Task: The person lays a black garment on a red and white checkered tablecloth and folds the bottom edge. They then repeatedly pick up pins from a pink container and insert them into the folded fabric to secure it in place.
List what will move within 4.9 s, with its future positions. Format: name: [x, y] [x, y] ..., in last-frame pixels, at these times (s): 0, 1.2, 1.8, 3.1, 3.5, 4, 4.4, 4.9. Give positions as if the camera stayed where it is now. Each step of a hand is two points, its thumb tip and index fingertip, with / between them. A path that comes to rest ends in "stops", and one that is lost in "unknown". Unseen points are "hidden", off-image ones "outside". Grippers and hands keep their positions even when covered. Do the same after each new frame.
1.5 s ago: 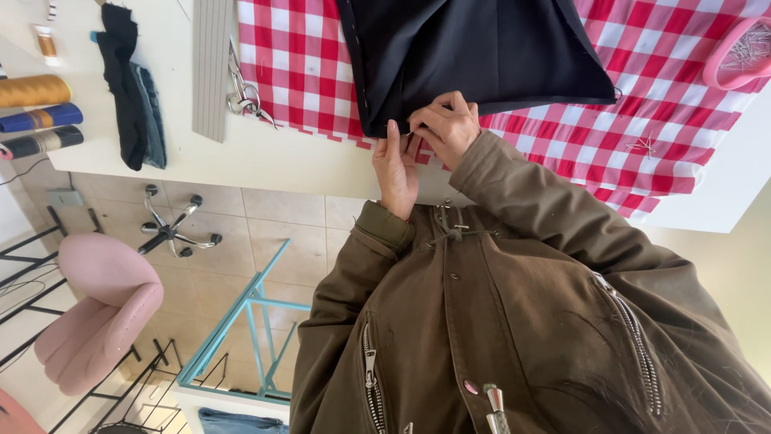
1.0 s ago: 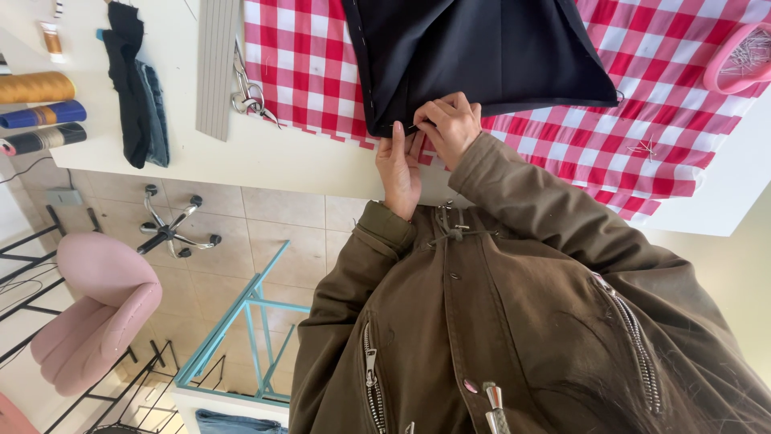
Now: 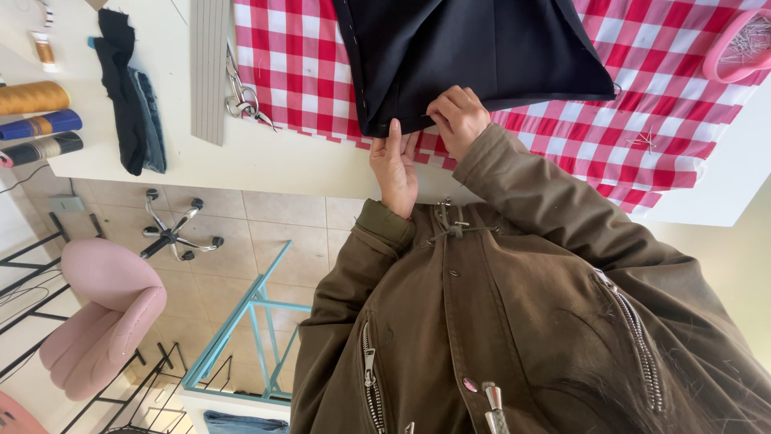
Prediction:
black garment: [464, 52] [469, 46] [458, 50] [427, 49] [421, 50] [417, 49] [406, 44] [400, 16]
left hand: [393, 124]/[393, 109] [408, 118]/[408, 112] [377, 120]/[375, 106] [400, 135]/[376, 93] [400, 133]/[376, 94] [411, 137]/[397, 99] [414, 136]/[407, 99] [404, 137]/[398, 101]
right hand: [434, 113]/[432, 111] [437, 116]/[443, 111] [478, 107]/[479, 93] [421, 98]/[427, 93] [418, 100]/[424, 95] [417, 99]/[424, 94] [438, 95]/[436, 81] outside

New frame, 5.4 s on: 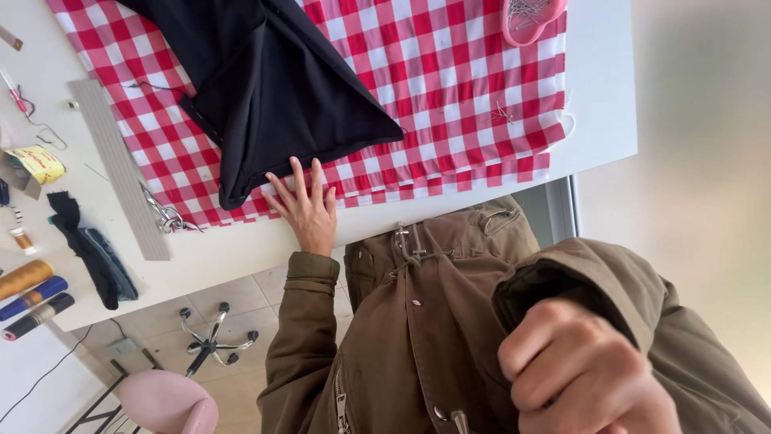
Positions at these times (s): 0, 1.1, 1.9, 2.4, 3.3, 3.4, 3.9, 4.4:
black garment: [277, 94] [277, 94] [277, 94] [277, 94] [324, 105] [328, 107] [322, 109] [322, 112]
silver straight pin: hidden hidden hidden [503, 80] [326, 164] [327, 164] [326, 162] [324, 168]
left hand: [334, 186]/[316, 159] [335, 190]/[319, 165] [334, 189]/[318, 164] [333, 191]/[314, 168] [337, 200]/[326, 180] [314, 208]/[307, 191] [284, 201]/[272, 189] [253, 196]/[251, 182]
right hand: [602, 422]/[614, 431] [531, 27]/[535, 35] [487, 84]/[487, 70] [499, 82]/[502, 75] [333, 159]/[334, 155] [334, 158]/[336, 154] [334, 161]/[335, 157] [331, 167]/[332, 162]

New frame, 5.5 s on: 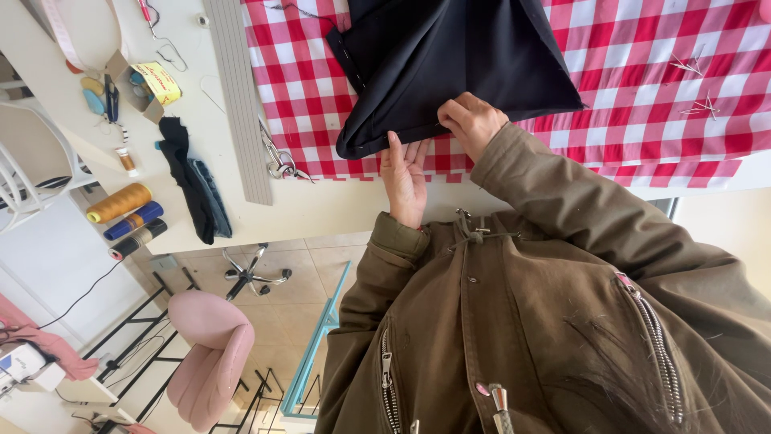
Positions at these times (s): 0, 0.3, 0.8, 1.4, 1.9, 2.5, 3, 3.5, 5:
black garment: [448, 66] [446, 66] [449, 66] [450, 65] [452, 58] [457, 59] [458, 57] [454, 63] [428, 55]
silver straight pin: [441, 122] [439, 121] [442, 124] [441, 128] [443, 127] [444, 128] [446, 125] [449, 126] [408, 110]
left hand: [390, 136]/[403, 120] [422, 131]/[421, 122] [422, 129]/[420, 120] [428, 130]/[427, 124] [438, 129]/[441, 131] [437, 130]/[439, 129] [433, 124]/[424, 110] [436, 126]/[424, 109] [412, 133]/[426, 111]
right hand: [446, 119]/[445, 117] [445, 120]/[445, 116] [447, 121]/[446, 117] [453, 125]/[449, 119] [451, 126]/[450, 122] [452, 128]/[453, 123] [455, 124]/[455, 118] [455, 123]/[460, 117] [485, 111]/[482, 93]

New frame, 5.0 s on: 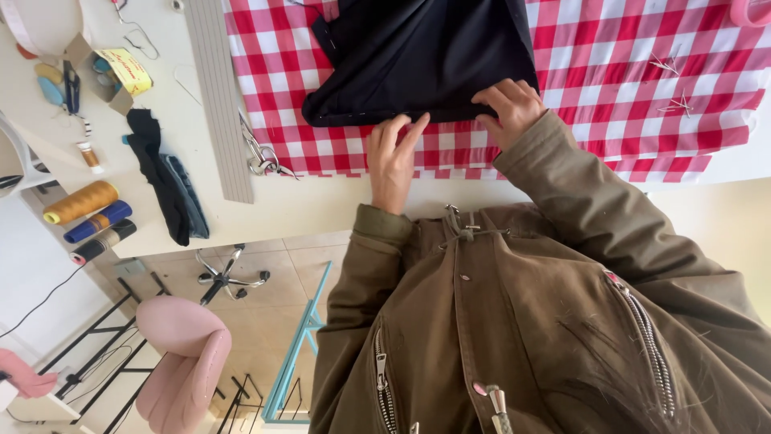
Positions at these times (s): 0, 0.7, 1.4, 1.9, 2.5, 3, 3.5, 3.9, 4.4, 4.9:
black garment: [428, 60] [431, 59] [425, 59] [420, 57] [418, 51] [421, 40] stops
silver straight pin: hidden hidden hidden hidden hidden hidden hidden hidden [686, 88] [447, 121]
left hand: [409, 138]/[424, 117] [449, 183]/[444, 166] [440, 162]/[417, 122] [445, 155]/[430, 116] [459, 153]/[447, 112] [454, 153]/[446, 114] [454, 155]/[447, 117] [453, 156]/[448, 117] [459, 155]/[449, 121] [460, 154]/[447, 122]
right hand: [483, 117]/[480, 99] [484, 117]/[482, 99] [443, 118]/[450, 112] [480, 112]/[487, 107] [479, 109]/[490, 103] [578, 89]/[578, 89] [637, 53]/[645, 55] [678, 66]/[690, 56] [701, 77]/[701, 73] [453, 121]/[452, 116]

